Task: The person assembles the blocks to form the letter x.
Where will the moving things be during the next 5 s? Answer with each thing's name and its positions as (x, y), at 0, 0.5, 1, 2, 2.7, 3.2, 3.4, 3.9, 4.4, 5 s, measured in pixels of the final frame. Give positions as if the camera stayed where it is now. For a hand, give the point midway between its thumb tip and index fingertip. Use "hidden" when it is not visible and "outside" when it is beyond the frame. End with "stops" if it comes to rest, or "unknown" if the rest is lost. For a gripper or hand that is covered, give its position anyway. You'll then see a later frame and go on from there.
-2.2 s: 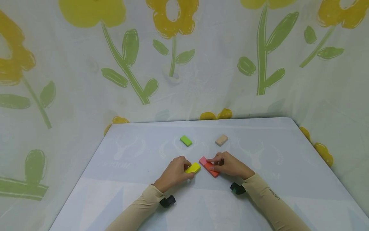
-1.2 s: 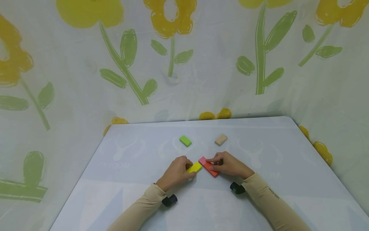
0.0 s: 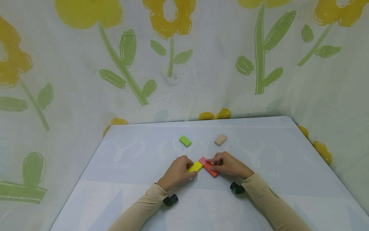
left hand: (194, 171) (195, 171) (196, 170) (196, 152) (197, 154) (197, 156) (197, 157) (197, 159) (198, 161) (198, 162)

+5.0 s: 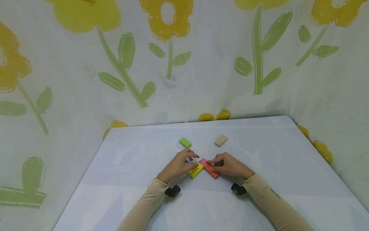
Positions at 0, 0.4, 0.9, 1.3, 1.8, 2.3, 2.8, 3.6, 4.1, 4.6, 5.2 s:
right hand: (207, 167) (207, 168) (207, 167) (207, 167) (207, 167) (207, 167) (208, 167) (208, 166) (214, 154) (224, 140) (226, 134)

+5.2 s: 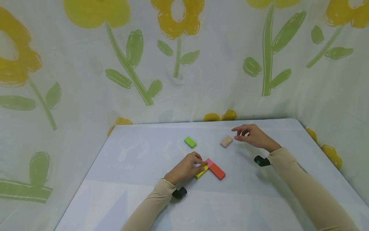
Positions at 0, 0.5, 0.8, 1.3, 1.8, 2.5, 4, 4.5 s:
right hand: (233, 135) (233, 135) (231, 137) (230, 139) (228, 140) (227, 141) (229, 144) (228, 146)

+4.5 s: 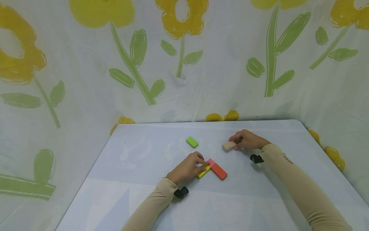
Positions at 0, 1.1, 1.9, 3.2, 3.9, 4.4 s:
beige wooden block: (229, 146) (224, 148) (222, 152) (219, 155) stops
right hand: (230, 146) (226, 149) (222, 152) (220, 155) stops

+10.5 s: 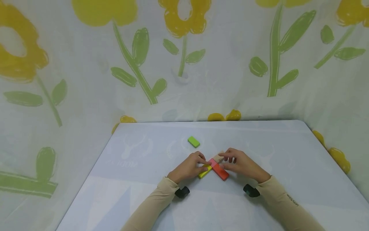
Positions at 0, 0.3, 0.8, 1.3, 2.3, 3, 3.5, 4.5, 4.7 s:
left hand: (208, 168) (208, 168) (208, 168) (208, 168) (208, 168) (208, 168) (210, 168) (191, 137) (189, 135)
right hand: (219, 162) (218, 164) (216, 169) stops

